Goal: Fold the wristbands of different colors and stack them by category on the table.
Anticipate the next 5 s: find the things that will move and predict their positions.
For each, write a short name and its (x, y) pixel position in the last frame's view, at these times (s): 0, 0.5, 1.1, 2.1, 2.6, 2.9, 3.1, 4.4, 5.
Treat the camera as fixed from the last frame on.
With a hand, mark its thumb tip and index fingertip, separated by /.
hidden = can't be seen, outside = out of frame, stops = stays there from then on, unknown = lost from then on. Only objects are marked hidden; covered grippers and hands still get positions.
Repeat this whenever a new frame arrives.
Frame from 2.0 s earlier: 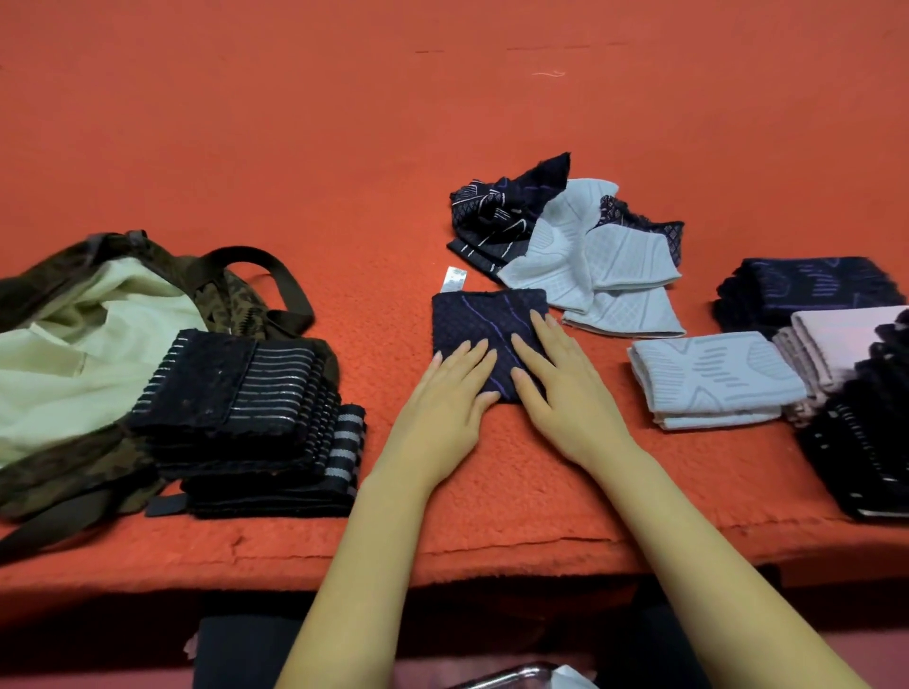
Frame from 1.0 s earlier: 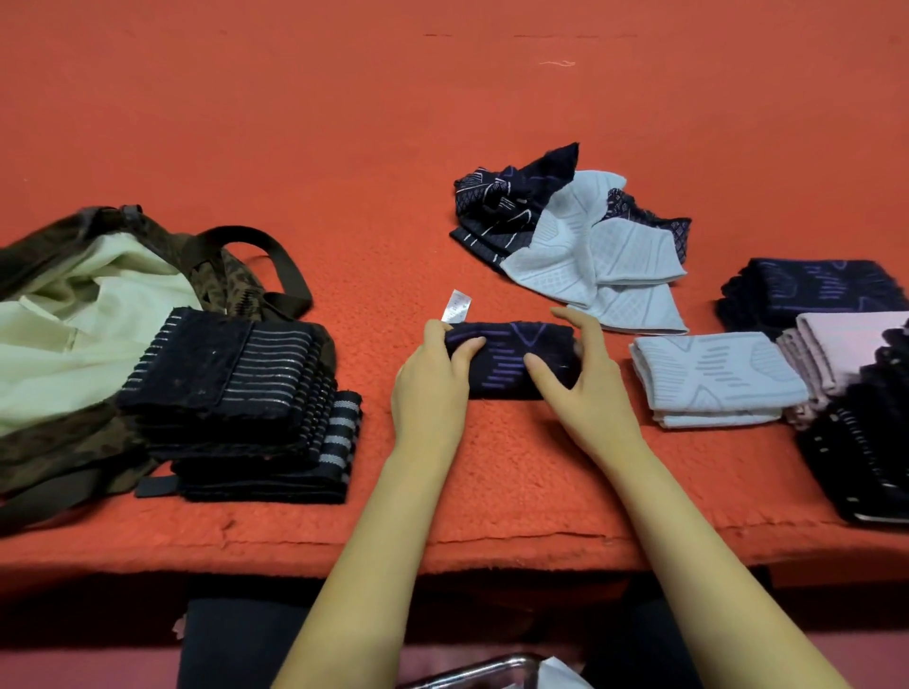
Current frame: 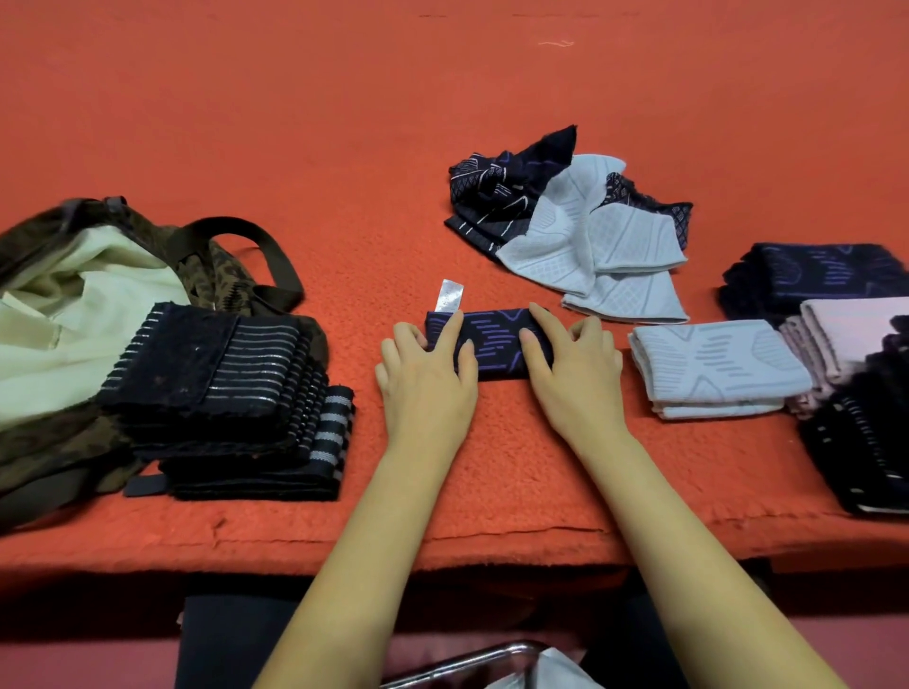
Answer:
navy wristband with purple pattern: (491, 342) (492, 342) (660, 177) (843, 265) (853, 260) stops
black wristband with pink pattern: (487, 185) (487, 185) (487, 185) (487, 185) (487, 185) (487, 185) (487, 185) (486, 249) (476, 357)
left hand: (468, 340)/(455, 313) (451, 338)/(446, 305) (627, 174)/(613, 134) (786, 264)/(784, 233) (751, 241)/(744, 216) (601, 210)/(592, 188) (515, 201)/(503, 186) (454, 274)/(448, 214) (440, 338)/(428, 302)
right hand: (527, 329)/(536, 296) (532, 333)/(521, 306) (697, 162)/(681, 135) (881, 272)/(858, 242) (891, 201)/(869, 182) (702, 179)/(692, 168) (585, 197)/(576, 183) (518, 216)/(530, 216) (508, 341)/(493, 313)

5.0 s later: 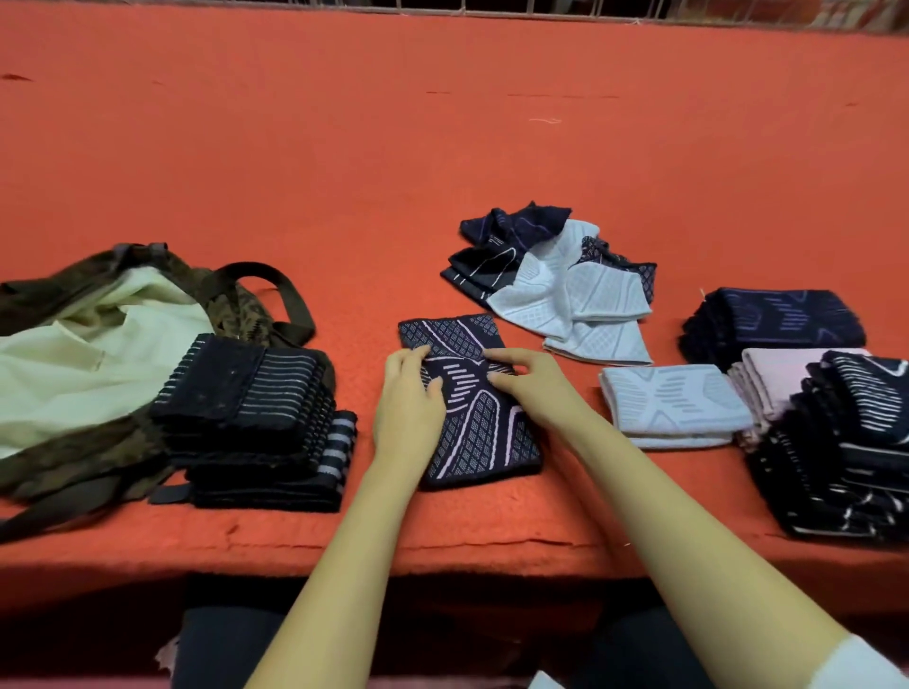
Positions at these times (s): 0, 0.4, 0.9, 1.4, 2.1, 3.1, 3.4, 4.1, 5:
black wristband with pink pattern: (466, 391) (471, 380) (462, 379) (463, 377) (464, 361) (463, 353) (463, 353) (464, 355) (482, 372)
left hand: (434, 372)/(425, 341) (446, 370)/(438, 343) (474, 449)/(462, 436) (464, 428)/(457, 433) (477, 373)/(462, 367) (469, 382)/(440, 355) (466, 383)/(445, 362) (481, 405)/(478, 371) (457, 379)/(447, 344)
right hand: (494, 377)/(482, 352) (498, 385)/(498, 362) (491, 428)/(480, 418) (466, 445)/(479, 427) (485, 373)/(492, 375) (486, 356)/(498, 345) (484, 380)/(488, 368) (506, 393)/(482, 377) (518, 363)/(514, 341)

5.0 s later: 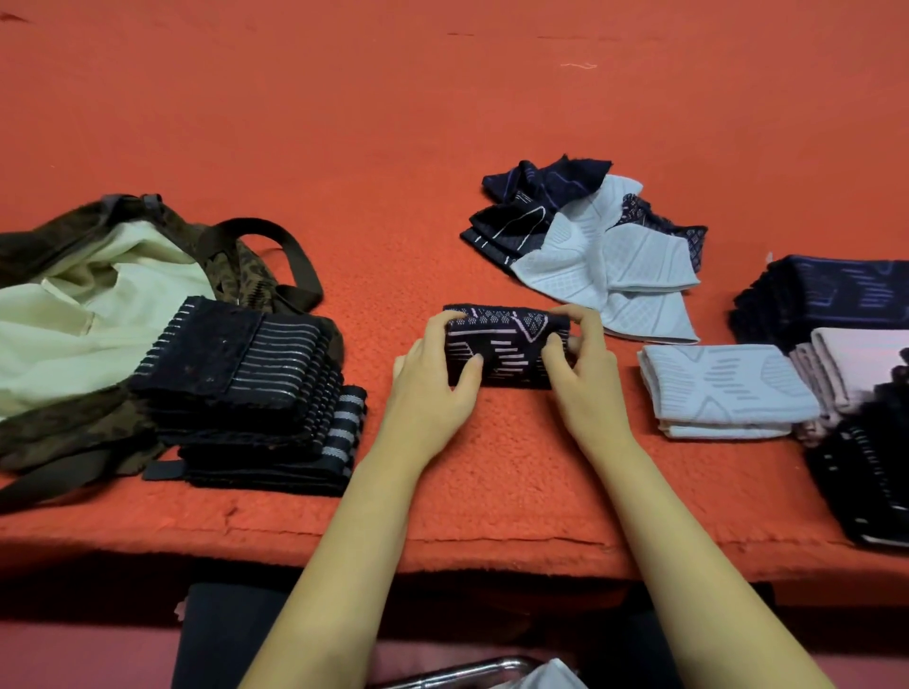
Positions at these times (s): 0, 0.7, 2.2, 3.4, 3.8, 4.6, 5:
black wristband with pink pattern: (506, 347) (508, 346) (505, 340) (779, 502) (808, 502) (810, 501) (767, 483)
left hand: (479, 354)/(468, 314) (470, 325)/(457, 319) (466, 340)/(466, 307) (685, 491)/(699, 438) (720, 498)/(711, 435) (731, 499)/(710, 440) (631, 339)/(625, 327)
right hand: (548, 338)/(543, 313) (545, 330)/(559, 304) (527, 339)/(531, 303) (782, 505)/(777, 461) (808, 520)/(819, 480) (811, 517)/(812, 482) (688, 359)/(679, 337)

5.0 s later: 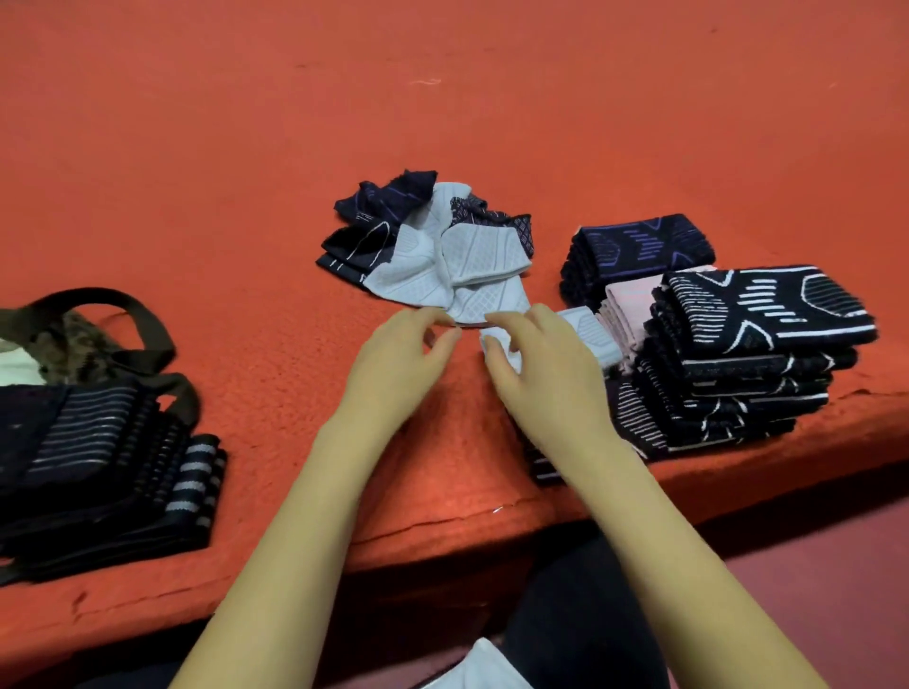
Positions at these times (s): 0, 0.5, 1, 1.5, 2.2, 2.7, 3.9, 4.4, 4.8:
black wristband with white pattern: (358, 250) (358, 250) (376, 241) (316, 288) (345, 350) (335, 355) (352, 364) stops
left hand: (456, 327)/(456, 317) (346, 231)/(333, 220) (361, 225)/(352, 237) (289, 296)/(260, 241) (326, 364)/(314, 342) (368, 442)/(356, 421) (334, 368)/(293, 331) (325, 377)/(328, 347) (332, 379)/(322, 347)
right hand: (491, 335)/(489, 317) (401, 235)/(386, 214) (395, 229)/(385, 213) (332, 274)/(341, 254) (372, 370)/(366, 346) (383, 412)/(380, 409) (389, 381)/(386, 326) (390, 377)/(377, 356) (391, 372)/(379, 350)

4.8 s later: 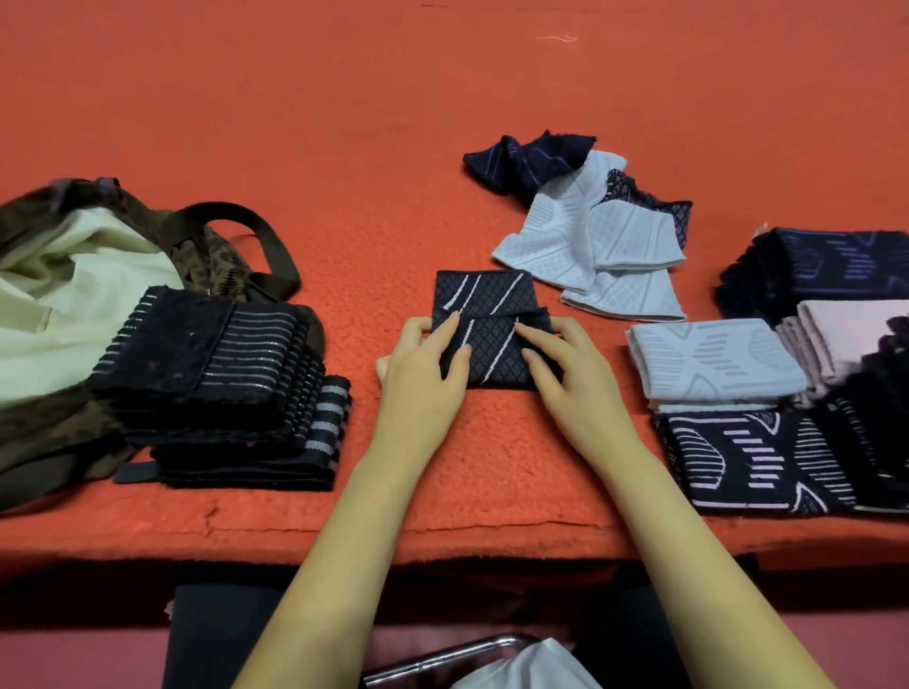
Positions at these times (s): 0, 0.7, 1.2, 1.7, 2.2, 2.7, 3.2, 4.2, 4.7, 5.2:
black wristband with white pattern: (489, 330) (489, 326) (488, 323) (488, 335) (491, 325) (484, 340) (481, 341) (597, 246) (839, 309) (793, 324)
left hand: (463, 345)/(455, 308) (479, 352)/(486, 344) (477, 357)/(479, 335) (471, 340)/(464, 338) (459, 317)/(439, 301) (451, 330)/(438, 288) (463, 334)/(453, 302) (672, 240)/(656, 192) outside outside
right hand: (526, 350)/(514, 324) (515, 359)/(500, 344) (490, 384)/(494, 337) (509, 356)/(520, 331) (512, 324)/(537, 292) (515, 325)/(520, 287) (506, 330)/(513, 292) (751, 234)/(747, 193) outside outside

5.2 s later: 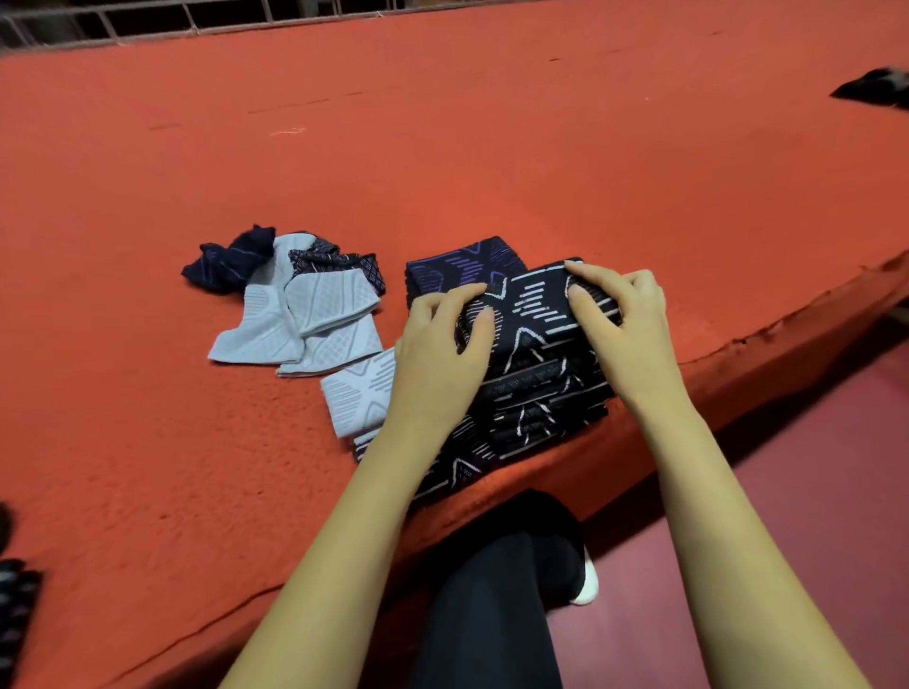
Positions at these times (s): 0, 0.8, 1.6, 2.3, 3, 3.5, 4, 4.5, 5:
black wristband with white pattern: (537, 304) (601, 299) stops
navy wristband with purple pattern: (229, 261) (229, 261) (233, 256) (189, 280) (182, 398) (136, 412) (191, 399) (211, 410) (201, 422)
left hand: (489, 310)/(491, 284) (392, 276)/(392, 277) (205, 248)/(193, 241) (159, 296)/(165, 316) (137, 398)/(126, 378) (80, 371)/(52, 353) (121, 374)/(142, 366) (182, 371)/(117, 378) (181, 384)/(109, 353)
right hand: (570, 287)/(561, 261) (388, 242)/(398, 236) (240, 236)/(258, 223) (231, 237)/(207, 238) (219, 349)/(214, 359) (150, 369)/(156, 379) (170, 327)/(178, 366) (193, 363)/(199, 387) (153, 356)/(183, 370)

